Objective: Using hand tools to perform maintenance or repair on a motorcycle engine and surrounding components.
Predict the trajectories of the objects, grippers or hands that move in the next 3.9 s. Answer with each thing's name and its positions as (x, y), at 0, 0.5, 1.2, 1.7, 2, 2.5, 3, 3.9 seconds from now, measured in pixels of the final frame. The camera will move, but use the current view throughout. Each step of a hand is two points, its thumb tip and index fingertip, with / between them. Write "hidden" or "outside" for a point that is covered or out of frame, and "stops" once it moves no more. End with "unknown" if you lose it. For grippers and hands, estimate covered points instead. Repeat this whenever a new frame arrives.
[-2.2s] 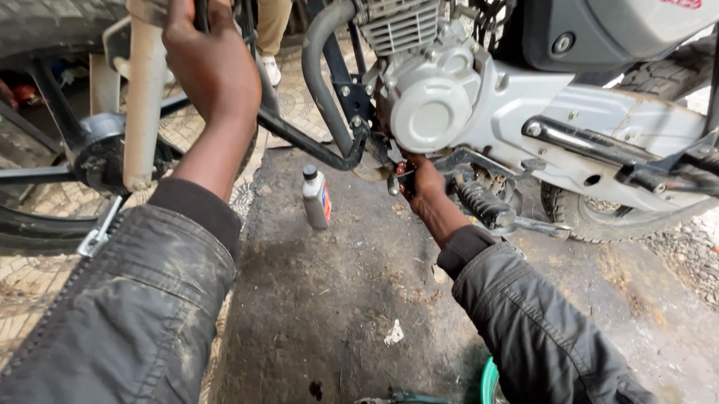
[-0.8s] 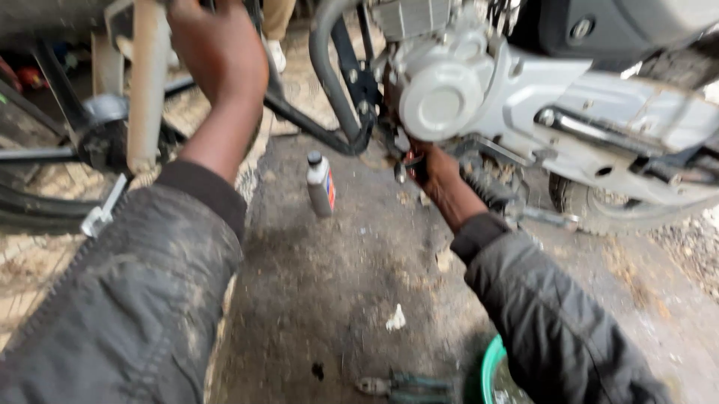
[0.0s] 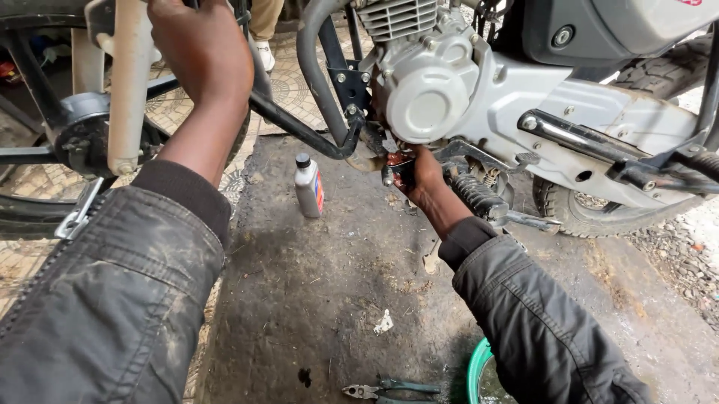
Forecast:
left hand: outside/(202, 6) outside outside outside stops

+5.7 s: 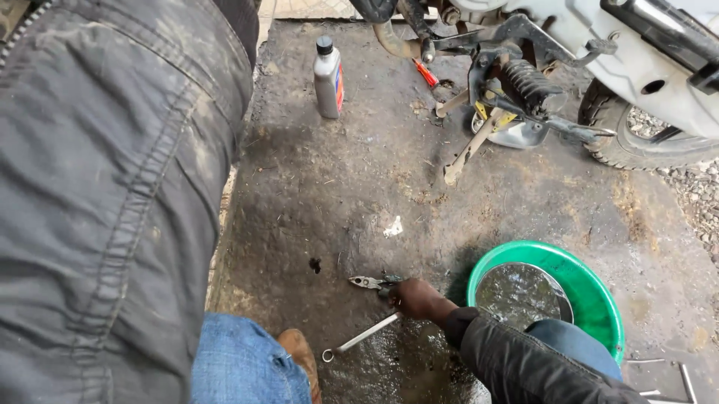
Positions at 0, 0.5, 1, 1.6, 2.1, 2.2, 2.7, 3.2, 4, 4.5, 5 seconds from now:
silver double-ended ring spanner: (365, 334) (361, 339) (381, 232) (449, 170) (447, 171) (449, 172) (440, 157) (442, 102) (447, 82) (411, 83) (434, 83)
right hand: (395, 303)/(394, 302) (378, 324)/(379, 327) (397, 242)/(387, 226) (439, 187)/(436, 167) (442, 178)/(435, 174) (442, 178)/(437, 177) (450, 157)/(431, 155) (450, 77)/(442, 74) (453, 66)/(453, 63) (430, 77)/(423, 68) (438, 67)/(432, 62)

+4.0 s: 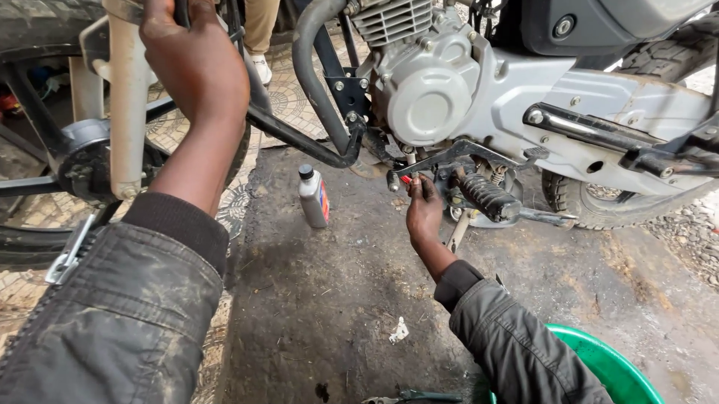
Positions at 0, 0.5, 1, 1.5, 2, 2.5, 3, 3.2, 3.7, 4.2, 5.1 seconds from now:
silver double-ended ring spanner: (413, 193) (383, 198) (403, 197) (414, 187) (357, 173) (419, 187) (406, 195) (373, 187) (379, 189) (417, 185) (423, 187)
left hand: outside outside (190, 2)/(190, 15) (181, 3)/(172, 27) (191, 20)/(184, 40) (205, 34)/(200, 52) (199, 16)/(194, 34) outside/(203, 10) outside outside outside
right hand: (416, 178)/(416, 174) (399, 189)/(391, 182) (404, 182)/(397, 177) (416, 177)/(420, 172) (385, 165)/(382, 158) (420, 176)/(419, 169) (410, 175)/(407, 173) (394, 170)/(391, 163) (391, 185)/(386, 171) (418, 175)/(423, 170) (419, 173)/(422, 168)

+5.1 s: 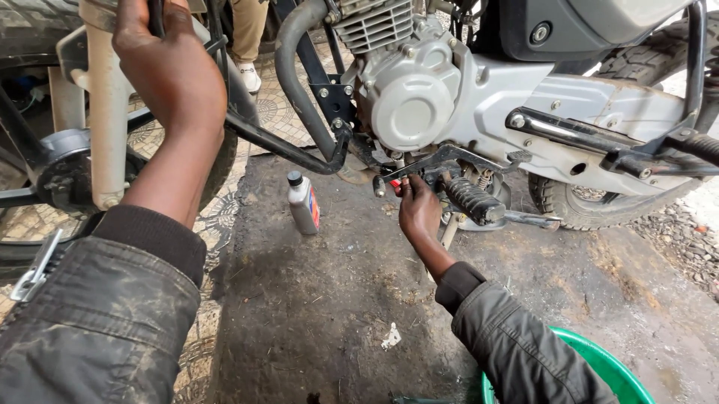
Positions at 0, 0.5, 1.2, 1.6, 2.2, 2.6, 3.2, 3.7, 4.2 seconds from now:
silver double-ended ring spanner: (410, 193) (402, 203) (386, 200) (386, 201) (406, 196) (351, 192) (412, 192) (344, 186) (408, 196)
left hand: (169, 3)/outside (171, 21)/(167, 36) outside outside outside (178, 1)/outside outside outside (175, 0)/(178, 9)
right hand: (406, 179)/(409, 174) (405, 180)/(408, 175) (391, 181)/(384, 179) (399, 179)/(389, 176) (409, 179)/(407, 175) (388, 175)/(379, 171) (410, 175)/(404, 180) (372, 174)/(370, 166) (406, 178)/(413, 173)

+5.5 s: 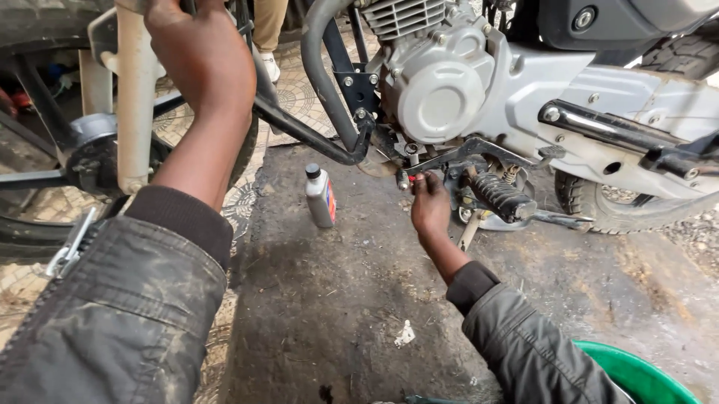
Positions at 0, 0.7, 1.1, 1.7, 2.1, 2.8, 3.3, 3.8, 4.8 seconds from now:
silver double-ended ring spanner: (418, 191) (378, 198) (382, 196) (411, 197) (382, 190) (366, 184) (430, 188) (369, 186) (386, 192)
left hand: outside/(202, 7) outside outside outside outside outside outside outside outside
right hand: (419, 176)/(411, 179) (403, 181)/(402, 167) (408, 189)/(409, 175) (417, 178)/(414, 171) (406, 183)/(399, 168) (401, 170)/(391, 163) (427, 174)/(424, 174) (392, 179)/(385, 170) (403, 183)/(399, 172)

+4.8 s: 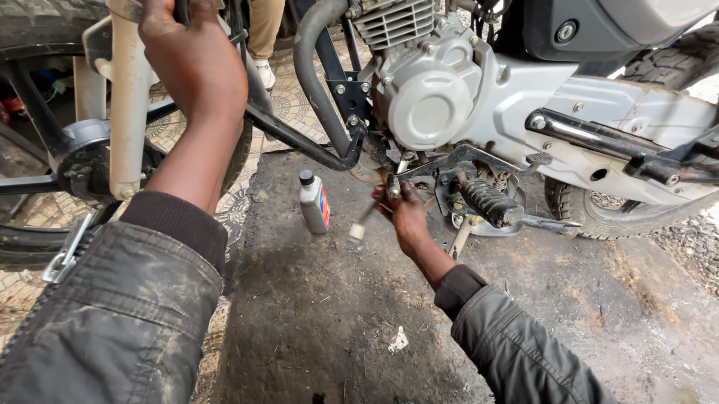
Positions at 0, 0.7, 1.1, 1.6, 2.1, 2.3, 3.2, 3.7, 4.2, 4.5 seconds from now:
silver double-ended ring spanner: (380, 199) (359, 190) (419, 198) (352, 173) (358, 192) (389, 206) (382, 203) (413, 202) (389, 202) (410, 201)
left hand: outside outside outside outside outside outside outside (197, 1)/(206, 20) (176, 24)/(183, 34) (206, 109)/(209, 112)
right hand: (396, 189)/(392, 178) (382, 179)/(378, 174) (419, 183)/(417, 180) (382, 175)/(378, 164) (377, 185)/(374, 178) (401, 189)/(397, 181) (399, 194)/(394, 182) (417, 178)/(405, 202) (399, 191)/(390, 202) (416, 186)/(404, 210)

